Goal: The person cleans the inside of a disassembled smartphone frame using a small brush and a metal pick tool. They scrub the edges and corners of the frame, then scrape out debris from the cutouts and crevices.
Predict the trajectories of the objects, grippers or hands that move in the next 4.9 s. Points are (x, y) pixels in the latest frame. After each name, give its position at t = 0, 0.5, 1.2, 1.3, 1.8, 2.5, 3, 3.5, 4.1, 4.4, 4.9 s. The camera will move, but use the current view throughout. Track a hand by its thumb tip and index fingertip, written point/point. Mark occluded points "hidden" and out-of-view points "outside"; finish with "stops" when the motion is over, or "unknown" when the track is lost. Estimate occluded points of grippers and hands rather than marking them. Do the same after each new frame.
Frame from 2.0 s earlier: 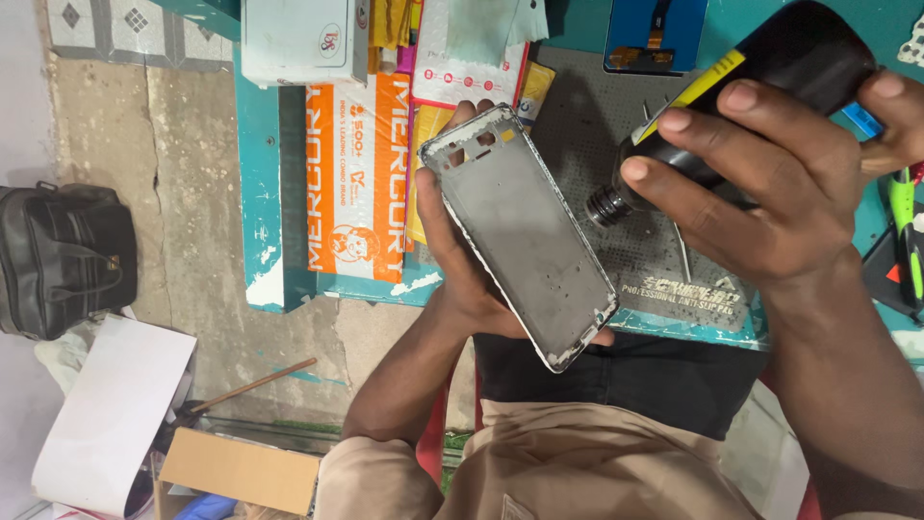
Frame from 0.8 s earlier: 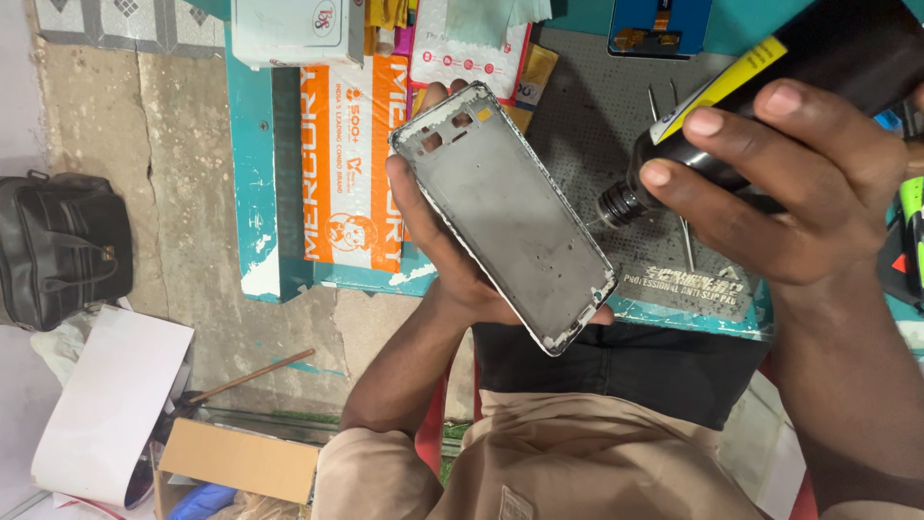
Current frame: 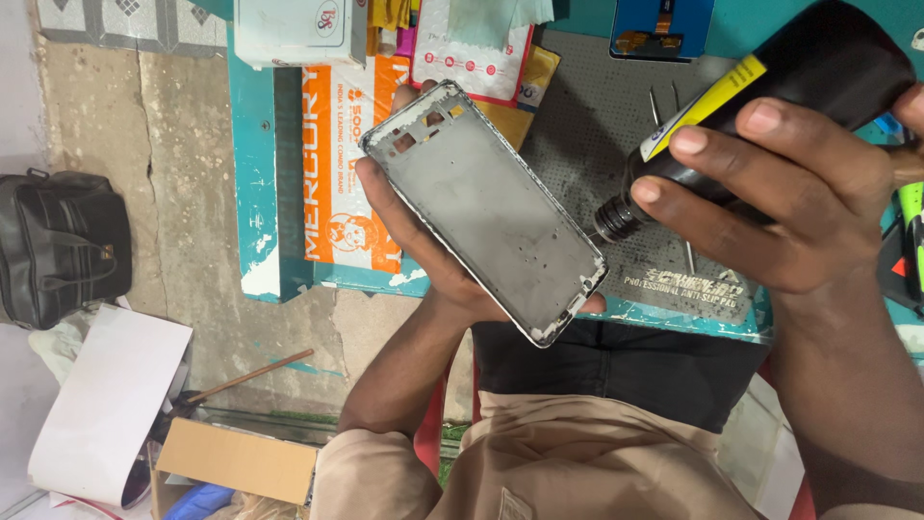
gray smartphone frame: (484, 212) (477, 207) (474, 205) (474, 206) (583, 228) (591, 225) (584, 232) (577, 224) (570, 213) stops
black bottle with yellow label: (765, 113) (770, 114) (776, 119) (777, 118) outside hidden hidden hidden hidden hidden hidden
metal tweezers: (657, 118) (657, 118) (657, 118) (657, 118) (657, 118) (657, 118) (834, 317) (703, 347) (674, 337) (649, 337) (651, 337)
left hand: (598, 293)/(368, 183) (596, 284)/(359, 179) (591, 281)/(352, 174) (591, 283)/(356, 176) (600, 320)/(550, 141) (599, 309)/(581, 135) (587, 317)/(573, 141) (594, 311)/(554, 135) (596, 309)/(534, 133) stops
right hand: (688, 159)/(641, 191) (687, 159)/(645, 193) (680, 177)/(646, 201) (684, 172)/(650, 200) (824, 45)/outside (690, 171)/(742, 130) (830, 304)/(806, 268) (671, 342)/(689, 312) (669, 340)/(672, 318) (661, 346)/(646, 325) (658, 337)/(645, 319)

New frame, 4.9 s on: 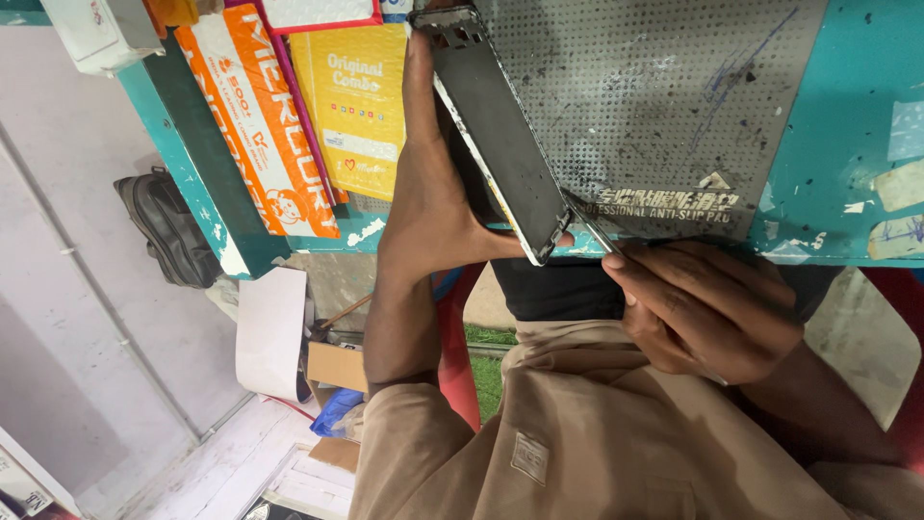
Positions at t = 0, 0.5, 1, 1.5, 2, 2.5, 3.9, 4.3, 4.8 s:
metal tweezers: (630, 272) (641, 279) (640, 279) (629, 273) (620, 273) (608, 275) (596, 255) (587, 272) (597, 256)
right hand: (653, 267)/(620, 249) (660, 267)/(633, 253) (664, 269)/(631, 252) (628, 248)/(612, 232) (615, 258)/(601, 234) (603, 255)/(584, 230) (594, 234)/(579, 206) (581, 244)/(564, 215) (582, 224)/(567, 193)

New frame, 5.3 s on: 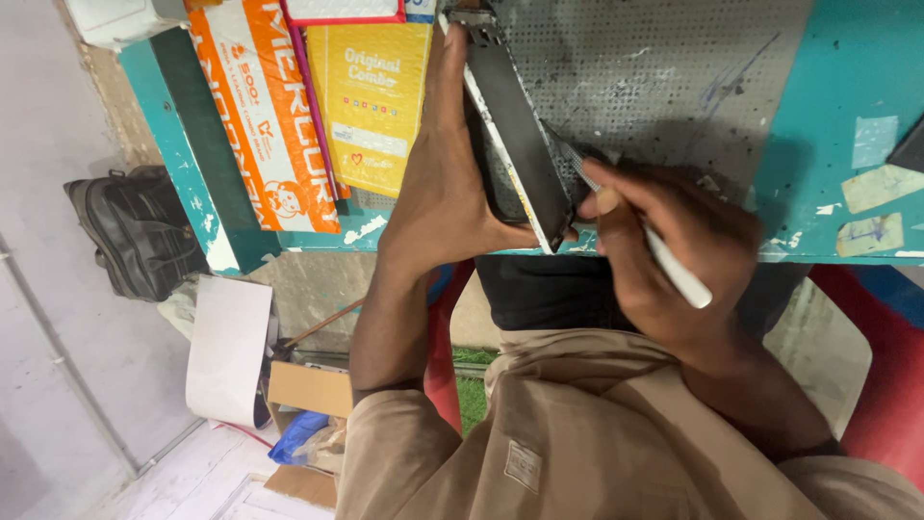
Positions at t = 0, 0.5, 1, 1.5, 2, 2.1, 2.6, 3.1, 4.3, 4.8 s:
gray smartphone frame: (508, 127) (514, 148) (513, 142) (517, 140) (512, 137) (515, 140) (520, 144) (519, 138) (521, 148) (516, 147)
metal tweezers: (630, 220) (659, 195) (622, 17) outside outside outside (631, 24) (627, 31) (697, 146) (692, 147)
left hand: (569, 233)/(442, 39) (557, 248)/(456, 43) (562, 247)/(452, 36) (561, 248)/(454, 33) (562, 246)/(454, 36) (564, 248)/(454, 37) (568, 248)/(462, 47) (569, 246)/(461, 44) (572, 249)/(458, 48) (573, 254)/(453, 52)
right hand: (613, 198)/(597, 172) (611, 176)/(632, 141) (576, 42)/(601, 15) outside outside (573, 13)/(587, 4) (577, 34)/(599, 21) (590, 59)/(611, 45) (624, 170)/(639, 160) (621, 166)/(640, 159)

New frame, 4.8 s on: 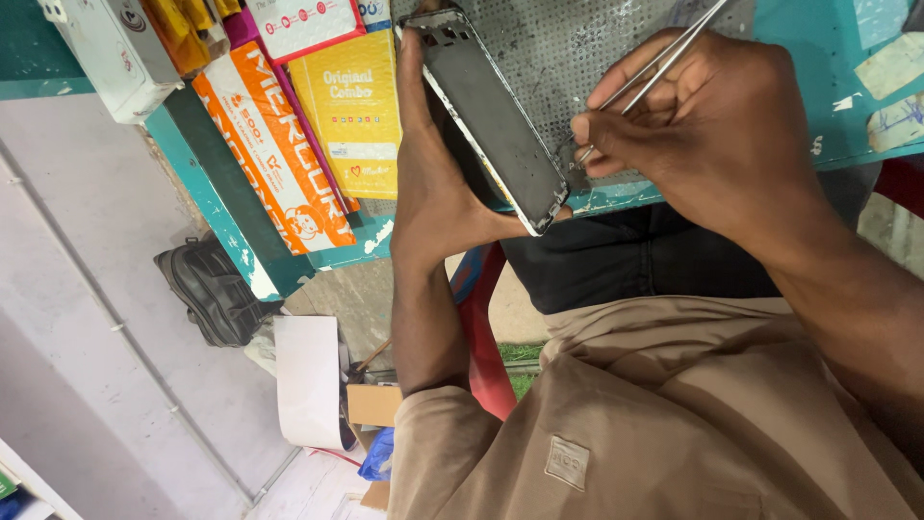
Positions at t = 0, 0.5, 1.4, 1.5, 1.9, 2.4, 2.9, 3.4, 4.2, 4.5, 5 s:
metal tweezers: (650, 75) (647, 80) (648, 88) (649, 89) (646, 81) (658, 101) (660, 97) (637, 90) (614, 77) (593, 58) (551, 45)
right hand: (583, 112)/(603, 101) (582, 117)/(602, 107) (580, 122)/(594, 114) (577, 123)/(595, 112) (576, 114)/(595, 110) (581, 130)/(596, 117) (594, 135)/(612, 128) (581, 122)/(604, 116) (554, 89)/(571, 74) (551, 62)/(562, 50) (533, 43)/(540, 39)

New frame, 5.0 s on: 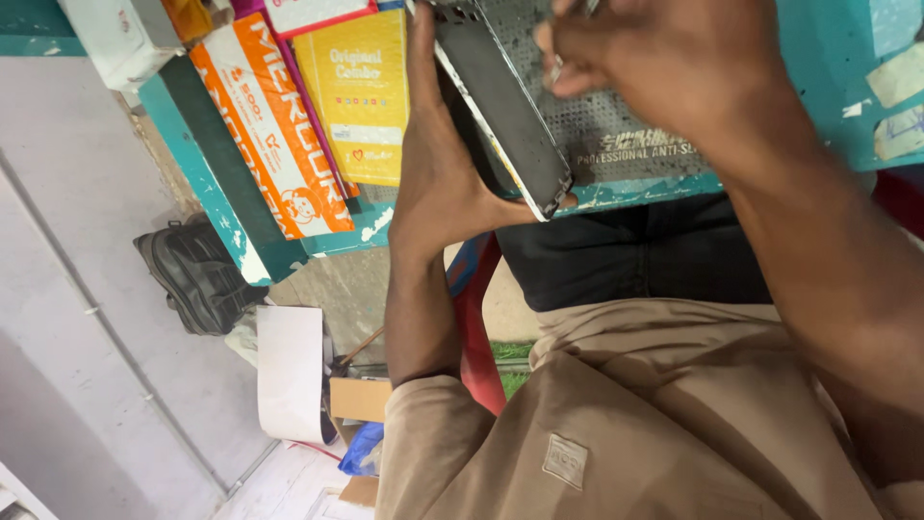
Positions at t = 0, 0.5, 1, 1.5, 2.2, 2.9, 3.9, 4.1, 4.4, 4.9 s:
metal tweezers: (573, 29) (555, 22) outside outside outside outside outside outside outside outside
right hand: (555, 26)/(561, 23) (547, 1)/(551, 3) outside outside outside outside outside outside outside outside

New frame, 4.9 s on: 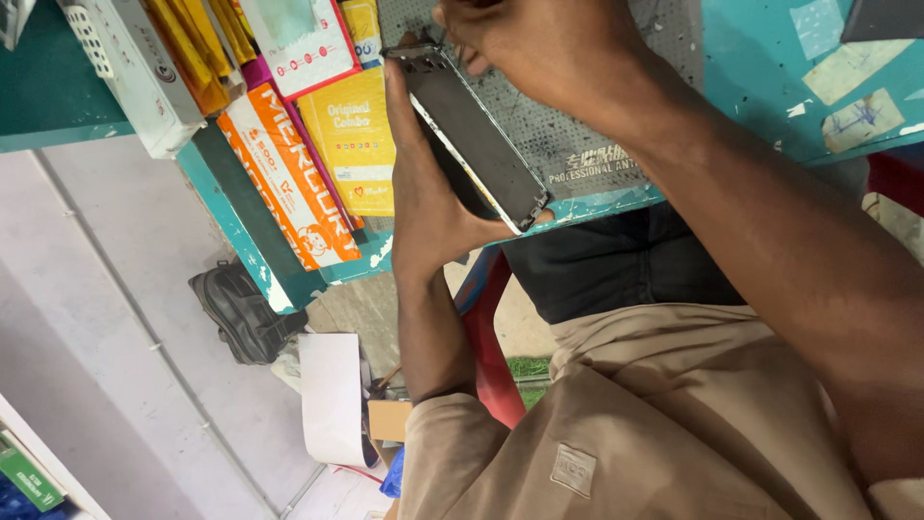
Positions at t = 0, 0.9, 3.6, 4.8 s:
metal tweezers: (455, 43) (459, 51) hidden (614, 18)

